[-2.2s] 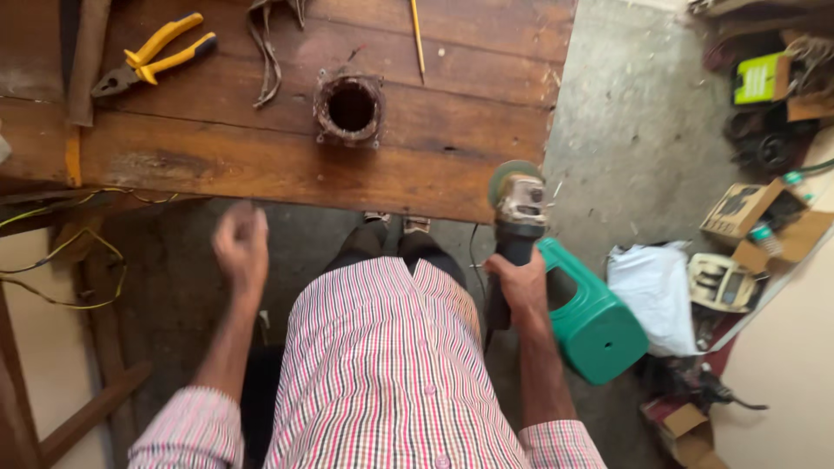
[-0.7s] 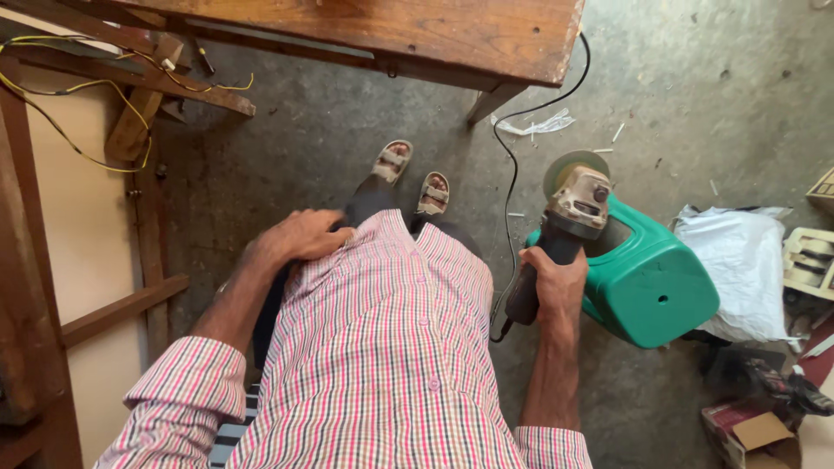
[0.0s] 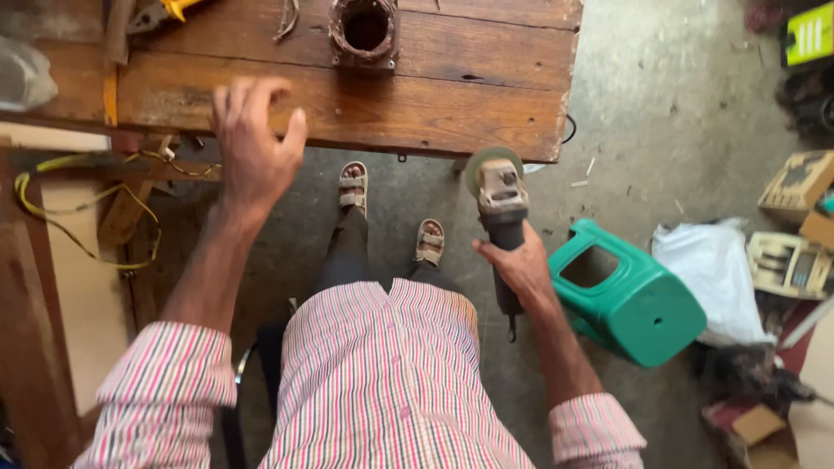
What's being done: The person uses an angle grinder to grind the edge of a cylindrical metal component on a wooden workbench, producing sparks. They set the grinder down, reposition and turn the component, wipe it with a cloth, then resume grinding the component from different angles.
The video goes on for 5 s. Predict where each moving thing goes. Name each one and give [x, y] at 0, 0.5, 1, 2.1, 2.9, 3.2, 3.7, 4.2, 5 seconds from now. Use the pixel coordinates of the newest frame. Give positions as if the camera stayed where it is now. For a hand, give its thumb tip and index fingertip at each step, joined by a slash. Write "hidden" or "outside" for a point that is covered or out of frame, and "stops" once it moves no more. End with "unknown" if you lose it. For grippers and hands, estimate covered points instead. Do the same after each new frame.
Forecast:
angle grinder: [503, 215] [457, 173] [450, 156] [423, 126] [433, 134] [437, 134] [426, 133] [417, 131] [411, 137]
cylindrical metal motor stator: [364, 30] [364, 30] [372, 54] [374, 58] [372, 74] [369, 70] stops
left hand: [299, 115]/[286, 90] [369, 29]/outside [366, 40]/[360, 24] [369, 37]/[366, 31] [364, 47]/[362, 45] [360, 43]/[359, 41] [366, 40]/[360, 33] [368, 45]/[366, 35] [359, 48]/[360, 38]
right hand: [476, 246]/[494, 234] [434, 212]/[454, 193] [437, 198]/[456, 177] [411, 161]/[431, 148] [420, 169]/[441, 154] [426, 168]/[449, 148] [414, 171]/[431, 157] [406, 170]/[424, 154] [404, 175]/[423, 160]

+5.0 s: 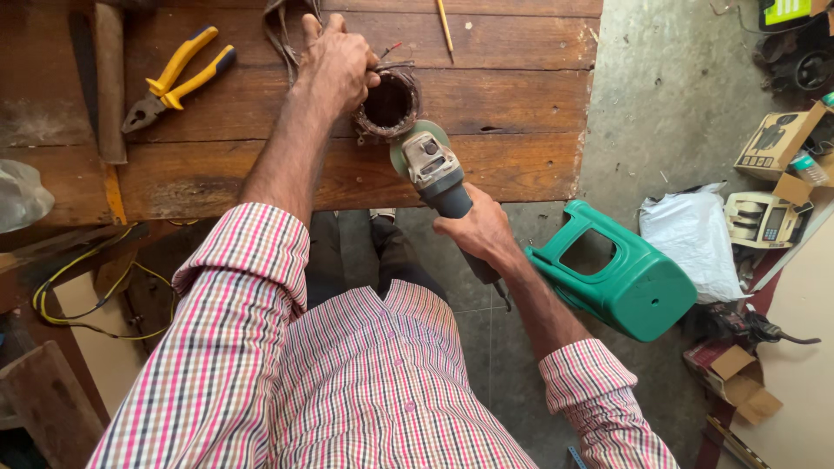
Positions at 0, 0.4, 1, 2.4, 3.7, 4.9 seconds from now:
angle grinder: [440, 184] [439, 183] [442, 184] [452, 185] [457, 184] [463, 182]
left hand: [368, 82]/[366, 70] [360, 89]/[364, 77] [359, 93]/[368, 78] [364, 102]/[367, 85] [378, 102]/[371, 92] [382, 101]/[376, 91]
right hand: [440, 227]/[452, 202] [438, 225]/[453, 202] [441, 226]/[454, 205] [454, 227]/[466, 202] [463, 225]/[472, 197] [470, 225]/[479, 199]

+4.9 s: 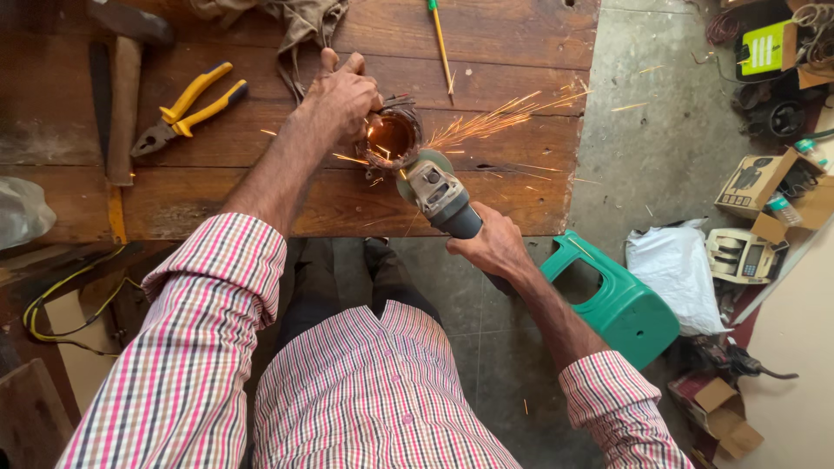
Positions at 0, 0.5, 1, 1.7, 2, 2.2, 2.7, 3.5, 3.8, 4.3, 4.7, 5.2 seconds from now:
angle grinder: [447, 206] [447, 205] [449, 201] [495, 279] [498, 337] [496, 338] [492, 348] [508, 356] [538, 362] [625, 378] [624, 407] [653, 380]
brown cloth rag: [289, 18] [289, 18] [289, 18] [289, 18] [289, 18] [289, 18] outside [186, 98] [200, 109] stops
left hand: [374, 125]/[369, 115] [375, 126]/[370, 114] [372, 126]/[365, 116] [303, 11]/outside outside outside outside [233, 197]/[221, 170] [320, 238]/[313, 209] [553, 234]/[560, 221] [551, 184]/[542, 183] [609, 300]/[619, 299]
right hand: [452, 247]/[462, 223] [451, 244]/[462, 220] [452, 243]/[463, 221] [471, 306]/[486, 293] [467, 354]/[478, 352] [464, 351]/[470, 352] [456, 355]/[464, 355] [471, 358]/[480, 355] [501, 357]/[507, 357] [597, 378]/[598, 379] [591, 404]/[591, 406] [638, 379]/[628, 361]

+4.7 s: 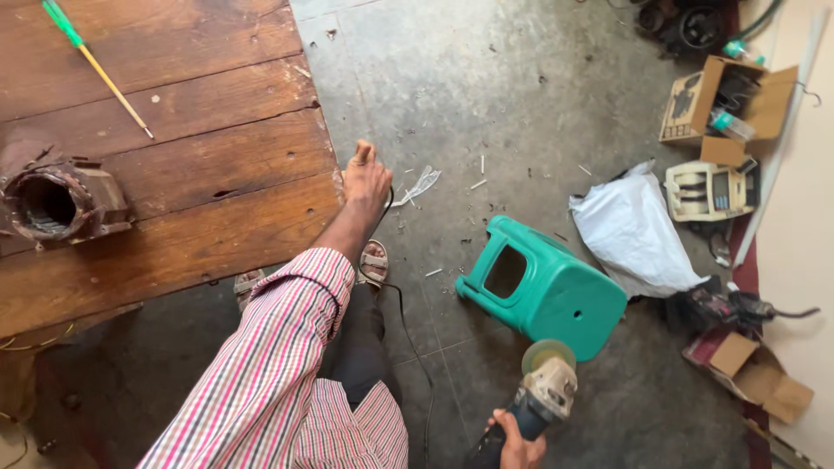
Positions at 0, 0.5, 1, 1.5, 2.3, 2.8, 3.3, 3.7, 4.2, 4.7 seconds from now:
angle grinder: [538, 406] [539, 371] [306, 210] outside outside [196, 82] stops
left hand: [376, 180]/[368, 181] [452, 293]/[468, 288] [297, 336]/[324, 288] [231, 76]/[192, 76] [263, 59]/[209, 48] [195, 27]/[145, 27] outside unknown
right hand: [500, 413]/[505, 413] [517, 376]/[514, 355] [292, 257]/[293, 207] [360, 256]/[365, 241] [448, 281]/[478, 253] [544, 173]/[526, 139] [482, 316]/[391, 197] outside outside outside

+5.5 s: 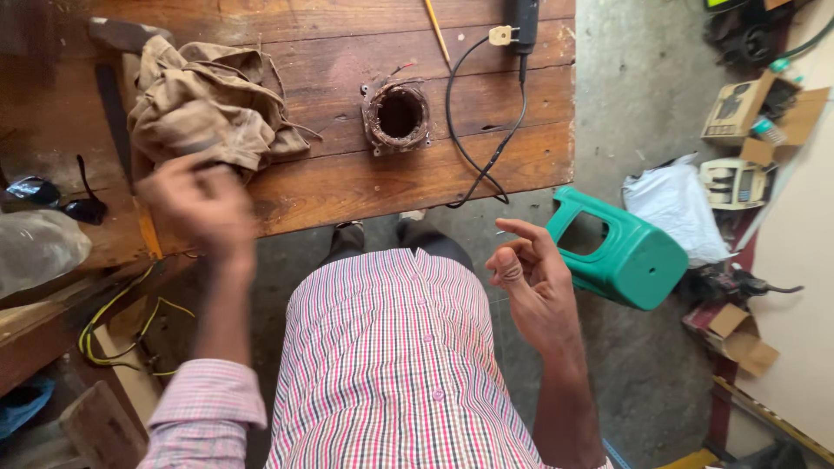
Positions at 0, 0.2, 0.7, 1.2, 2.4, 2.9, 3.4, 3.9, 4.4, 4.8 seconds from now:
cylindrical metal motor stator: [396, 116] [396, 116] [385, 119] [379, 116] [402, 115] [404, 101] [389, 62] [395, 76] stops
left hand: [213, 174]/[200, 162] [399, 151]/[370, 113] [408, 151]/[374, 85] [395, 148]/[355, 85] [427, 149]/[414, 130] [419, 131]/[407, 121] [352, 61]/[334, 46] [398, 100]/[357, 102] [402, 106]/[362, 106] [403, 96]/[366, 102]
right hand: [498, 252]/[500, 223] [507, 248]/[504, 222] [581, 209]/[569, 196] [569, 209]/[555, 196] [448, 166]/[458, 143] [425, 151]/[446, 115] [418, 74]/[429, 73] [425, 99]/[432, 99] stops

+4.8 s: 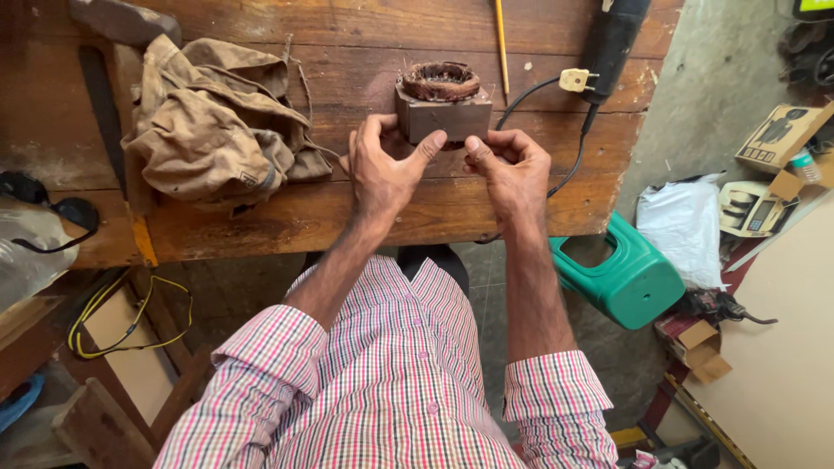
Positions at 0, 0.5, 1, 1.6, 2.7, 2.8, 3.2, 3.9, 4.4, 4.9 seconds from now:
cylindrical metal motor stator: [443, 104] [464, 101] [484, 112] [494, 127] [437, 82] [439, 77] [434, 82] [451, 154] [434, 145] [438, 143]
left hand: [444, 141]/[398, 127] [477, 141]/[426, 114] [505, 163]/[467, 127] [496, 172]/[476, 144] [474, 123]/[387, 59] [474, 112]/[389, 51] [460, 108]/[394, 48] [440, 185]/[411, 135] [411, 170]/[373, 156] [414, 157]/[394, 150]
right hand: [472, 141]/[481, 139] [498, 148]/[504, 147] [520, 161]/[509, 156] [496, 164]/[491, 156] [459, 151]/[456, 133] [451, 158]/[452, 133] [463, 181]/[466, 152] [489, 184]/[484, 167] [480, 169]/[483, 153] [478, 169]/[478, 161]

